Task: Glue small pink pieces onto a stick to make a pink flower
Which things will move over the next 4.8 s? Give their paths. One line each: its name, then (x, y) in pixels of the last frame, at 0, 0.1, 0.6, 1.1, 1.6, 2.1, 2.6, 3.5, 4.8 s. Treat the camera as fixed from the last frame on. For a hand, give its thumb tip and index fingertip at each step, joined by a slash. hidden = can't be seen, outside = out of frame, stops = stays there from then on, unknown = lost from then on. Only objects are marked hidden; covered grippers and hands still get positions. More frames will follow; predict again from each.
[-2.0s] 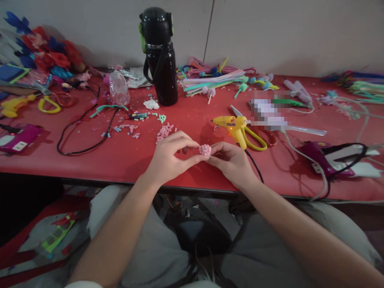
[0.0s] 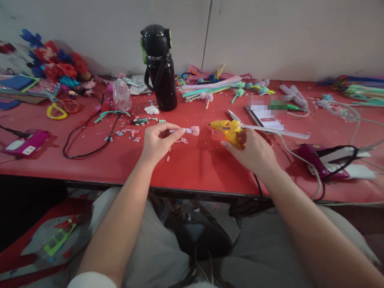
pink flower on a stick: (194, 130) (191, 135) (183, 138) (185, 140) (186, 140) (186, 139) (186, 138) (164, 130) (152, 123)
yellow hot glue gun: (230, 130) (230, 129) (224, 138) (218, 145) (218, 145) (218, 145) (218, 145) (232, 127) (232, 126)
left hand: (186, 130)/(183, 133) (187, 129)/(182, 133) (186, 126)/(182, 135) (188, 127)/(184, 136) (188, 127)/(185, 136) (187, 127)/(186, 136) (184, 125)/(182, 136) (164, 118)/(163, 124) (147, 108)/(142, 99)
right hand: (223, 142)/(237, 140) (221, 141)/(233, 139) (213, 144)/(215, 151) (207, 150)/(213, 160) (208, 149)/(214, 159) (207, 150)/(207, 154) (207, 150)/(204, 150) (222, 137)/(237, 141) (173, 138)/(163, 134)

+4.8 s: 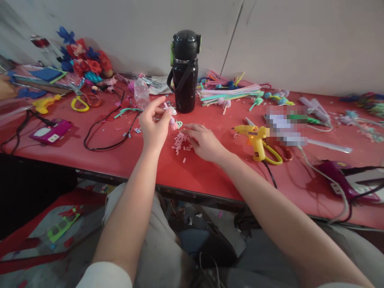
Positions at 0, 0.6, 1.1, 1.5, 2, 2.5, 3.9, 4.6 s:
pink flower on a stick: (173, 122) (175, 124) (190, 136) (214, 153) (222, 162) (223, 161) (219, 155) (219, 155)
small pink piece: hidden hidden (198, 129) (220, 138) (225, 146) (227, 143) (228, 146) (224, 151)
left hand: (172, 107)/(168, 98) (174, 108)/(172, 101) (191, 122)/(192, 117) (219, 139)/(218, 137) (228, 146)/(227, 148) (232, 144)/(227, 146) (225, 137)/(222, 140) (224, 136)/(221, 138)
right hand: (191, 139)/(180, 134) (185, 137)/(184, 135) (196, 128)/(198, 133) (222, 141)/(219, 139) (229, 145)/(228, 149) (229, 144)/(227, 148) (234, 147)/(234, 151) (231, 153)/(224, 156)

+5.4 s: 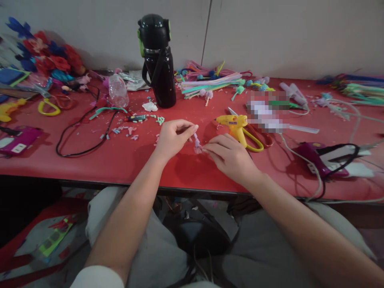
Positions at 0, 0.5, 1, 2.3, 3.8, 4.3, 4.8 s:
pink flower on a stick: (197, 146) (200, 136) (208, 131) (210, 134) (210, 134) (212, 137) (212, 139)
left hand: (200, 127)/(197, 131) (193, 120)/(191, 123) (195, 118)/(192, 121) (205, 135)/(201, 136) (205, 134)/(202, 135) (207, 136)/(204, 137) (206, 139)/(206, 141)
right hand: (208, 149)/(200, 151) (213, 142)/(210, 141) (207, 143)/(209, 144) (219, 136)/(218, 137) (220, 134)/(220, 137) (214, 136)/(215, 136) (215, 137)/(214, 137)

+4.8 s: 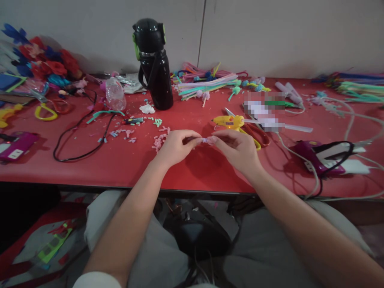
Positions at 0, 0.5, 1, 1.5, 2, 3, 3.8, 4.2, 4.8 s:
pink flower on a stick: (209, 140) (209, 141) (209, 144) (209, 143) (198, 138) (191, 137) (191, 136) (191, 136) (185, 131)
yellow hot glue gun: (232, 122) (232, 122) (232, 122) (232, 122) (232, 122) (222, 138) (223, 138) (223, 137) (230, 128)
left hand: (203, 140)/(204, 142) (202, 139)/(202, 144) (203, 140)/(202, 146) (203, 139)/(202, 145) (195, 133)/(191, 140) (189, 132)/(186, 138) (189, 133)/(186, 138) (189, 131)/(185, 137) (180, 127)/(176, 134)
right hand: (212, 139)/(211, 138) (209, 140)/(210, 140) (209, 142)/(209, 143) (210, 141)/(212, 140) (228, 135)/(243, 141) (211, 143)/(218, 153) (211, 144)/(221, 151) (211, 143)/(220, 149) (220, 135)/(224, 133)

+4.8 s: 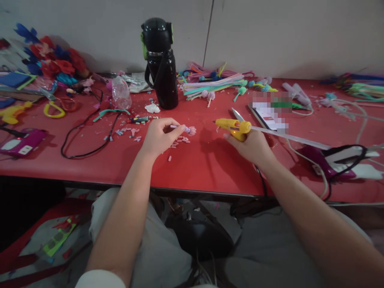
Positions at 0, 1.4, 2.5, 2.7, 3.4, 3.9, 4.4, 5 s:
pink flower on a stick: (191, 130) (171, 115) (174, 116) (176, 115) (207, 122) (208, 123) (208, 125) (212, 128)
small pink piece: hidden hidden hidden (187, 137) (206, 135) (206, 135) (204, 137) hidden
left hand: (185, 126)/(182, 133) (164, 113)/(162, 122) (166, 115)/(166, 122) (169, 115)/(169, 124) (202, 122)/(196, 135) (200, 125)/(197, 135) (201, 126)/(197, 136) (203, 129)/(200, 142)
right hand: (225, 136)/(230, 134) (179, 135)/(178, 137) (181, 137)/(180, 138) (188, 136)/(185, 134) (206, 134)/(204, 138) (206, 134)/(205, 135) (204, 136)/(205, 141) (206, 135)/(207, 143)

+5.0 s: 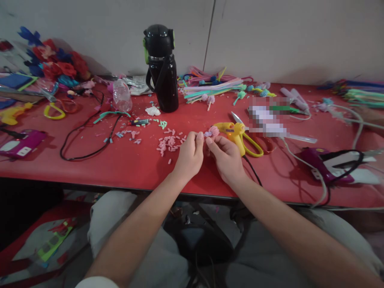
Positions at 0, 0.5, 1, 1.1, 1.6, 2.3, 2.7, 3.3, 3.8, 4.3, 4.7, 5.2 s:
pink flower on a stick: (212, 132) (213, 135) (202, 131) (204, 133) (205, 136) (206, 137) (202, 135) (204, 138) (205, 138) (189, 133) (188, 140) (188, 140)
yellow hot glue gun: (233, 130) (233, 130) (233, 130) (233, 130) (233, 130) (233, 130) (233, 130) (233, 130) (233, 130) (233, 130) (228, 132) (222, 139)
left hand: (204, 133)/(200, 145) (205, 133)/(200, 146) (196, 131)/(191, 141) (198, 133)/(192, 143) (200, 137)/(196, 144) (199, 138)/(196, 145) (196, 135)/(192, 144) (198, 138)/(193, 147) (198, 138)/(194, 146) (185, 127)/(179, 138) (188, 131)/(178, 141) (189, 131)/(180, 141)
right hand: (207, 139)/(207, 147) (205, 141)/(205, 147) (214, 135)/(214, 139) (213, 135)/(213, 139) (210, 136)/(210, 140) (210, 135)/(211, 140) (211, 136)/(213, 140) (205, 138)/(207, 140) (206, 138)/(207, 140) (230, 148)/(247, 153) (219, 141)/(227, 145) (212, 146)/(218, 157)

